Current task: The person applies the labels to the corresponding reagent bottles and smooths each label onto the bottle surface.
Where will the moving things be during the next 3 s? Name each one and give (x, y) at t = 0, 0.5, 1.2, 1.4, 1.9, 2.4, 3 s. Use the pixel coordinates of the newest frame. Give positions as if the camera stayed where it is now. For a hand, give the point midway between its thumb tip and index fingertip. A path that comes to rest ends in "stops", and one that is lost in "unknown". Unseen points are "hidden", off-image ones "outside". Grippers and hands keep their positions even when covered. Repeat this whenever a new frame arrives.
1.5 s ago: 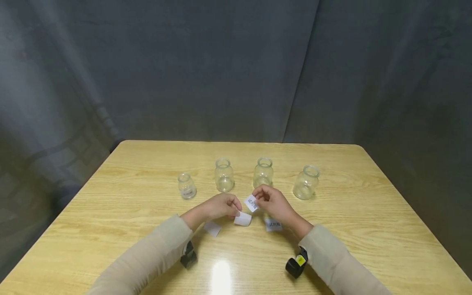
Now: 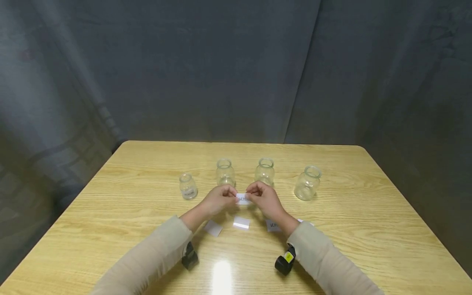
white printed label: (243, 199) (237, 196) (228, 190) (227, 188) stops
left hand: (240, 201) (233, 197) (224, 191) (223, 190) stops
right hand: (249, 195) (246, 196) (236, 189) (236, 188) stops

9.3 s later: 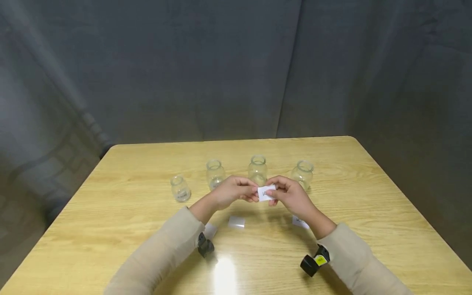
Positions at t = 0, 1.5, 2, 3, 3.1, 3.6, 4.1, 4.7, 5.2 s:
white printed label: (266, 193) (262, 196) (261, 195) (257, 197) (259, 197) (262, 202) (261, 206) (274, 200) (271, 198)
white label backing paper: hidden hidden hidden hidden hidden (254, 202) (254, 207) (261, 214) (268, 232)
left hand: (261, 192) (255, 195) (256, 195) (259, 198) (258, 198) (255, 200) (255, 204) (259, 212) (263, 201)
right hand: (268, 191) (264, 194) (269, 190) (261, 202) (262, 201) (264, 204) (266, 208) (279, 199) (274, 198)

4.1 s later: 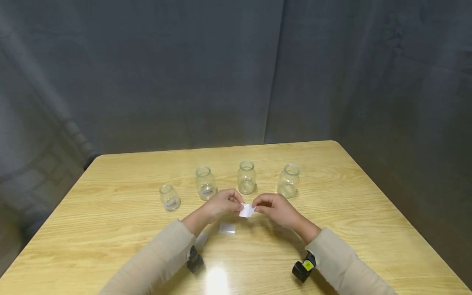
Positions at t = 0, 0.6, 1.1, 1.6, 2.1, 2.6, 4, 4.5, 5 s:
white printed label: (251, 210) (264, 203) (260, 202) (255, 198) (251, 193) (249, 188) stops
white label backing paper: (244, 211) (251, 218) (259, 236) stops
left hand: (245, 209) (249, 216) (253, 204) (252, 198) (248, 194) (246, 189) (243, 187) stops
right hand: (256, 211) (268, 202) (263, 201) (263, 195) (260, 192) (258, 188) (257, 182) stops

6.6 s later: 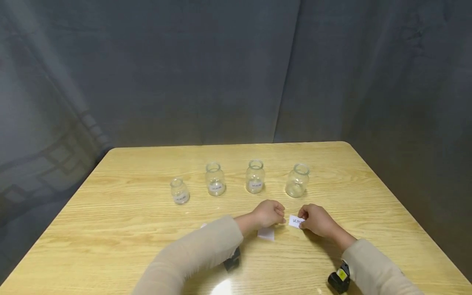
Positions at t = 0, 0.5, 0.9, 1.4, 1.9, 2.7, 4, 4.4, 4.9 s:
white printed label: (296, 221) (297, 220) (295, 214) (292, 202) (290, 200) (285, 201) (284, 204) (281, 203) (277, 199)
left hand: (289, 219) (292, 218) (291, 212) (288, 200) (285, 197) (281, 199) (279, 202) (276, 201) (274, 199)
right hand: (304, 225) (304, 223) (299, 213) (297, 202) (293, 198) (289, 199) (287, 202) (284, 202) (288, 199)

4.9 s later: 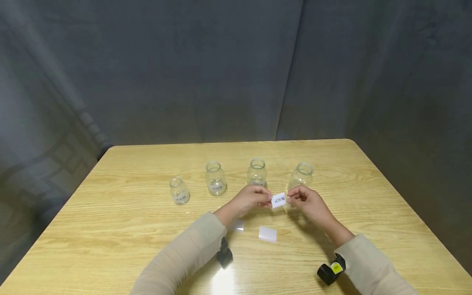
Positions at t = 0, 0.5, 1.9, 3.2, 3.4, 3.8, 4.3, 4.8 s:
white printed label: (279, 200) (280, 202) (283, 210) (290, 201) (291, 202) (291, 205) (290, 206) (292, 200)
white label backing paper: hidden hidden (277, 210) (283, 219) (284, 218) (288, 219) stops
left hand: (276, 200) (283, 202) (279, 208) (283, 213) (284, 210) (288, 206) (288, 205) (288, 200)
right hand: (291, 200) (283, 207) (288, 213) (295, 200) (295, 201) (295, 202) (295, 202) (301, 201)

